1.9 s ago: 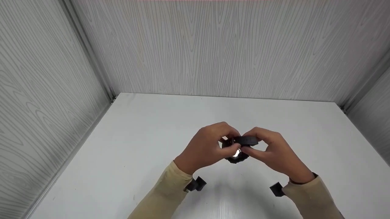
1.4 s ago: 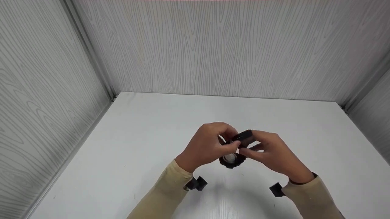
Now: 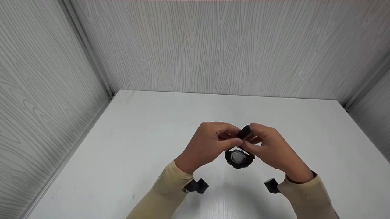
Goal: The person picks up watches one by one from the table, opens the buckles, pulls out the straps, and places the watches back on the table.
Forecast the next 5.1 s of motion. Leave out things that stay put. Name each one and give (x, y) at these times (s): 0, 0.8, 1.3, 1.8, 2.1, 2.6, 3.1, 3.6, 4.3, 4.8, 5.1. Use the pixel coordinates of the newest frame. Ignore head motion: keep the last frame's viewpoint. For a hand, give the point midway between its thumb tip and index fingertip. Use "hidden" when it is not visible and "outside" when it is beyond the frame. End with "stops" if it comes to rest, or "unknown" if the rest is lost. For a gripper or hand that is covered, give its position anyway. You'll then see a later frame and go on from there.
black digital wristwatch: (239, 155) (241, 157) (242, 159) (243, 157) (240, 157) (237, 152) (238, 152) (239, 152) (240, 149) (241, 143) (240, 143)
left hand: (241, 136) (242, 134) (239, 135) (239, 135) (238, 133) (234, 129) (235, 130) (234, 126) (233, 133) stops
right hand: (236, 140) (235, 139) (239, 140) (236, 138) (235, 140) (235, 140) (236, 141) (237, 138) (238, 132) (240, 128) (239, 127)

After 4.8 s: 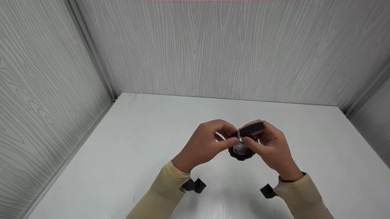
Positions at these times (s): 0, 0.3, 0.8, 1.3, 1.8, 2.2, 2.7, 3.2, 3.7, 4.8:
black digital wristwatch: (241, 148) (241, 148) (236, 148) (239, 152) (242, 152) (243, 151) (236, 152) (238, 151) (235, 153) (236, 149)
left hand: (236, 135) (236, 136) (235, 138) (235, 141) (235, 143) (239, 139) (235, 139) (234, 139) (232, 135) (231, 132)

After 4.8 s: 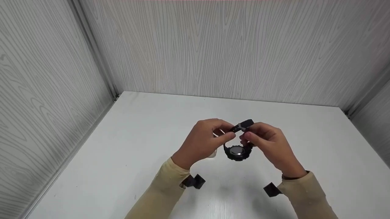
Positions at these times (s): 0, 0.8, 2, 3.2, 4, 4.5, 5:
left hand: (233, 131) (236, 136) (236, 137) (235, 136) (235, 138) stops

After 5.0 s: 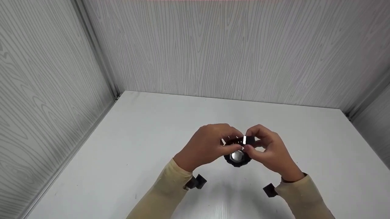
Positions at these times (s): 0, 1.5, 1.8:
left hand: (239, 141) (231, 129) (230, 124)
right hand: (242, 140) (250, 130) (251, 126)

